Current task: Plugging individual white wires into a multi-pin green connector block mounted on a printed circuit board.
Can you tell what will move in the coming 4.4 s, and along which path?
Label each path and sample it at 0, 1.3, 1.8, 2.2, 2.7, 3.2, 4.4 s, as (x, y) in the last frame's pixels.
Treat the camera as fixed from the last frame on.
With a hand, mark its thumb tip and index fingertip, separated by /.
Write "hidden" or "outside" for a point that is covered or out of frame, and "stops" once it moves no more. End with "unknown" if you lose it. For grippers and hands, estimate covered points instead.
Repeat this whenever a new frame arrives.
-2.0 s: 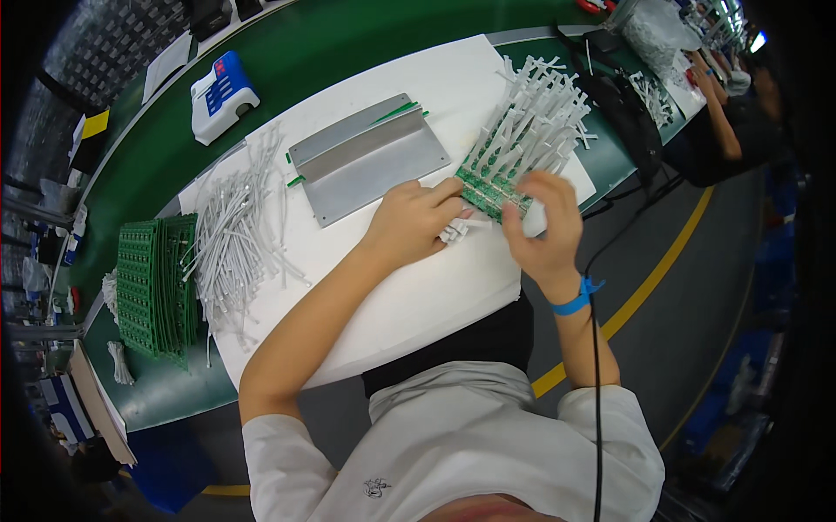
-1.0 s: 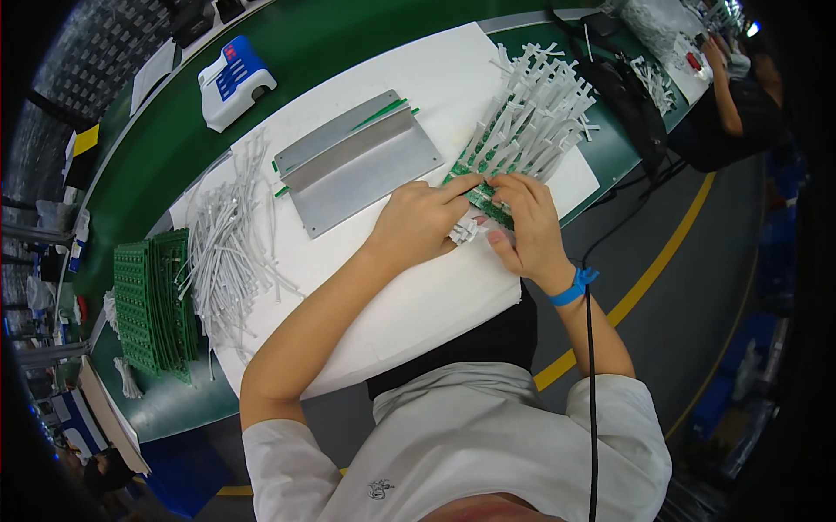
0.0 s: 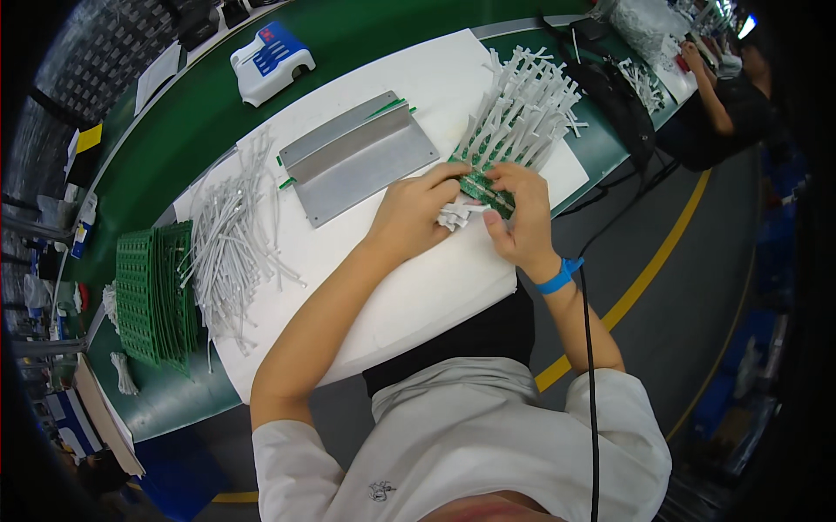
bunch of white wires: (456, 215) (443, 217) (438, 206) (436, 210) (459, 243) (462, 255) (466, 230)
single white wire: hidden (489, 194) (486, 199) (501, 201) (505, 172) (503, 165) (503, 164)
left hand: (454, 218)/(445, 206) (460, 210)/(466, 202) (457, 206)/(454, 204) (458, 207)/(451, 198) (465, 235)/(442, 238) (462, 251)/(452, 248) (461, 235)/(464, 219)
right hand: (477, 217)/(494, 191) (517, 178)/(508, 177) (497, 225)/(508, 186) (482, 203)/(486, 195) (502, 174)/(501, 169) stops

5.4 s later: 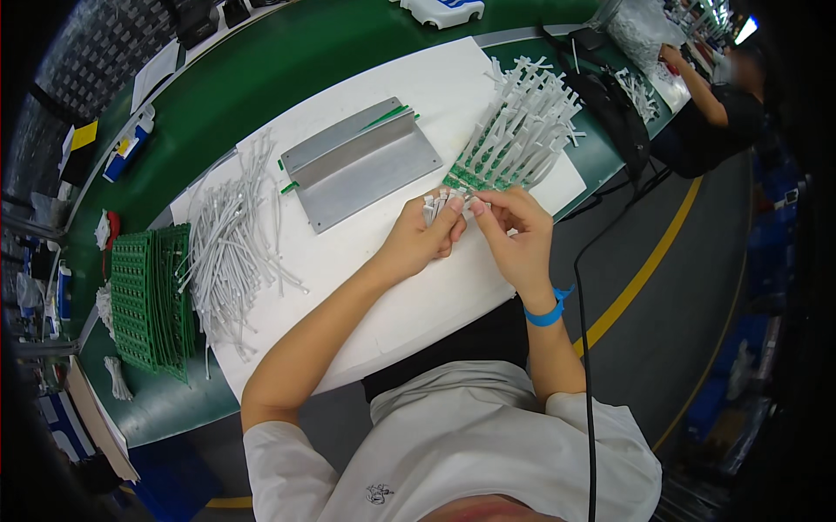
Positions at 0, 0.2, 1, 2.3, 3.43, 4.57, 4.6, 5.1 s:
bunch of white wires: (440, 205) (441, 204) (432, 195) (464, 242) (431, 210) (446, 214) (456, 222) (477, 222)
single white wire: hidden (469, 214) (497, 220) (523, 180) (507, 171) (504, 166) (507, 165) hidden
left hand: (460, 198)/(462, 220) (460, 199)/(467, 210) (444, 185)/(454, 200) (484, 240)/(460, 242) (466, 203)/(444, 215) (468, 212)/(460, 213) (472, 219)/(463, 218) (465, 225)/(470, 211)
right hand: (475, 207)/(477, 194) (475, 214)/(478, 200) (503, 203)/(502, 205) (518, 184)/(517, 180) (511, 186)/(511, 175) (509, 192)/(511, 179) (510, 189)/(512, 178) (493, 232)/(504, 208)

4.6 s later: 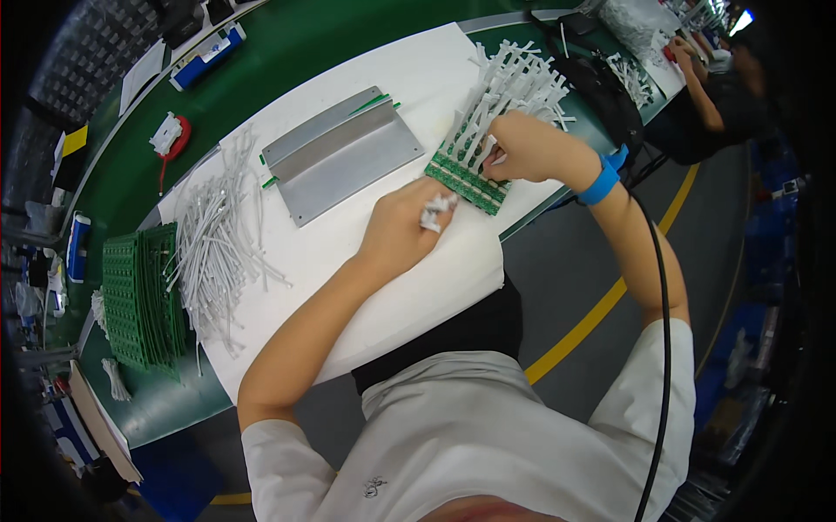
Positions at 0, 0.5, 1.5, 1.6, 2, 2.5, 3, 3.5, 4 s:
bunch of white wires: (436, 211) (459, 210) (453, 205) (441, 194) (450, 210) (411, 185) (456, 246) stops
single white wire: hidden hidden hidden hidden hidden (529, 178) (516, 181) (511, 174) (505, 176)
left hand: (452, 208)/(443, 208) (447, 214)/(452, 200) (476, 209)/(472, 177) (479, 210)/(462, 162) (466, 237)/(477, 192) (440, 180)/(444, 193) (463, 244)/(450, 239) (464, 248)/(453, 241) (460, 252)/(453, 241)
right hand: (493, 176)/(494, 164) (476, 221)/(486, 196) (480, 211)/(492, 193) (487, 210)/(498, 193) (458, 215)/(467, 200) (526, 174)/(515, 176) (512, 181)/(513, 180) (510, 180)/(509, 179) (506, 177)/(506, 174)

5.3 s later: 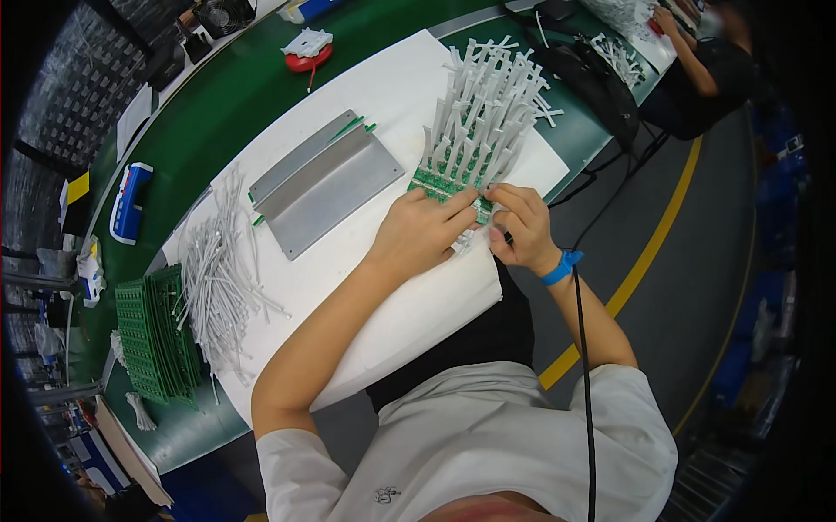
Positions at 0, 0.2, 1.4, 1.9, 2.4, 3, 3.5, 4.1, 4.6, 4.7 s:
bunch of white wires: (464, 238) (464, 239) (434, 217) (426, 216) (433, 226) (432, 224) (442, 232) (456, 262) (465, 269) (466, 270)
single white wire: hidden hidden hidden (446, 238) (500, 210) (508, 212) (509, 221) (511, 187) stops
left hand: (455, 234)/(461, 222) (455, 235)/(461, 222) (444, 222)/(446, 191) (443, 202)/(470, 218) (459, 217)/(479, 237) (472, 235)/(470, 241) (468, 236)/(455, 231) (474, 256)/(444, 259) (481, 264)/(457, 261) (481, 265)/(456, 263)
right hand: (492, 227)/(496, 218) (489, 230)/(495, 218) (463, 233)/(469, 210) (462, 232)/(466, 224) (519, 198)/(524, 197) (521, 212)/(534, 183) (496, 222)/(501, 217) (508, 190)/(508, 187) stops

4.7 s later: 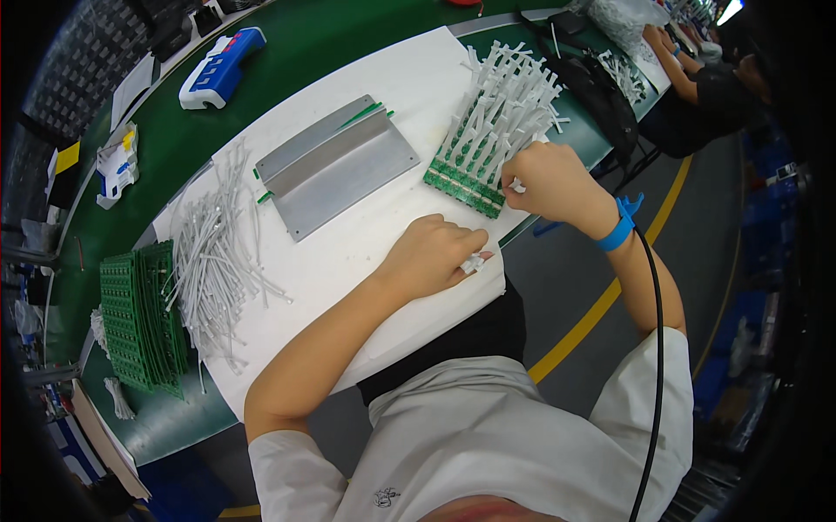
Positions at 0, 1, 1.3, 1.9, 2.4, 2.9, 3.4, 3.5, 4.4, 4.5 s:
bunch of white wires: (473, 262) (426, 203) (428, 206) (410, 202) (407, 202) (405, 202) (447, 236) stops
single white wire: hidden hidden hidden hidden hidden (433, 221) (471, 167) (462, 172) (451, 156) (453, 155)
left hand: (487, 259)/(464, 255) (447, 194)/(452, 204) (448, 199)/(451, 210) (432, 198)/(435, 192) (430, 192)/(436, 193) (429, 196)/(438, 196) (446, 231)/(444, 213) (442, 238)/(447, 218) stops
right hand: (516, 192)/(513, 187) (510, 193)/(512, 169) (470, 220)/(479, 196) (436, 201)/(439, 185) (431, 204)/(427, 185) (454, 196)/(446, 194) (459, 170)/(459, 166) (455, 174)/(456, 168) (449, 166)/(453, 161) (449, 163)/(455, 159)

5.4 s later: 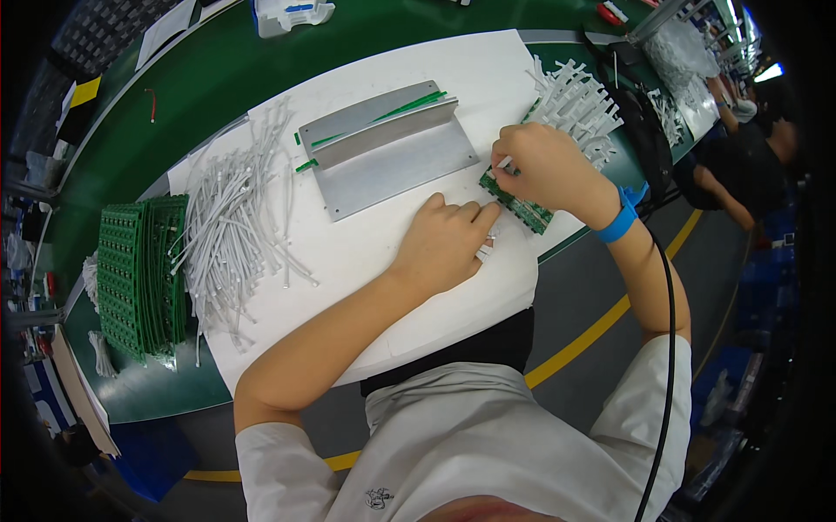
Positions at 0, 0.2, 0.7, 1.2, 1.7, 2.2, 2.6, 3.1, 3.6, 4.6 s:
bunch of white wires: (485, 247) (487, 246) (483, 229) (458, 196) (467, 198) (451, 189) (449, 187) (452, 199) (493, 258) (499, 263)
single white wire: hidden hidden hidden hidden hidden (471, 210) (473, 221) (524, 174) (528, 181) (520, 171)
left hand: (475, 247)/(484, 222) (475, 246)/(486, 222) (481, 227)/(485, 202) (472, 186)/(485, 197) (476, 203)/(483, 180) (464, 186)/(469, 175) (467, 172)/(480, 183) (478, 189)/(465, 205) (480, 257)/(492, 243) (470, 264)/(491, 251)
right hand: (502, 171)/(506, 165) (502, 169)/(504, 164) (501, 178)/(500, 171) (481, 206)/(490, 181) (483, 205)/(490, 181) (474, 217)/(476, 194) (461, 229)/(459, 221) (528, 180)/(524, 178) (526, 182)/(525, 181) (515, 178)/(517, 175)

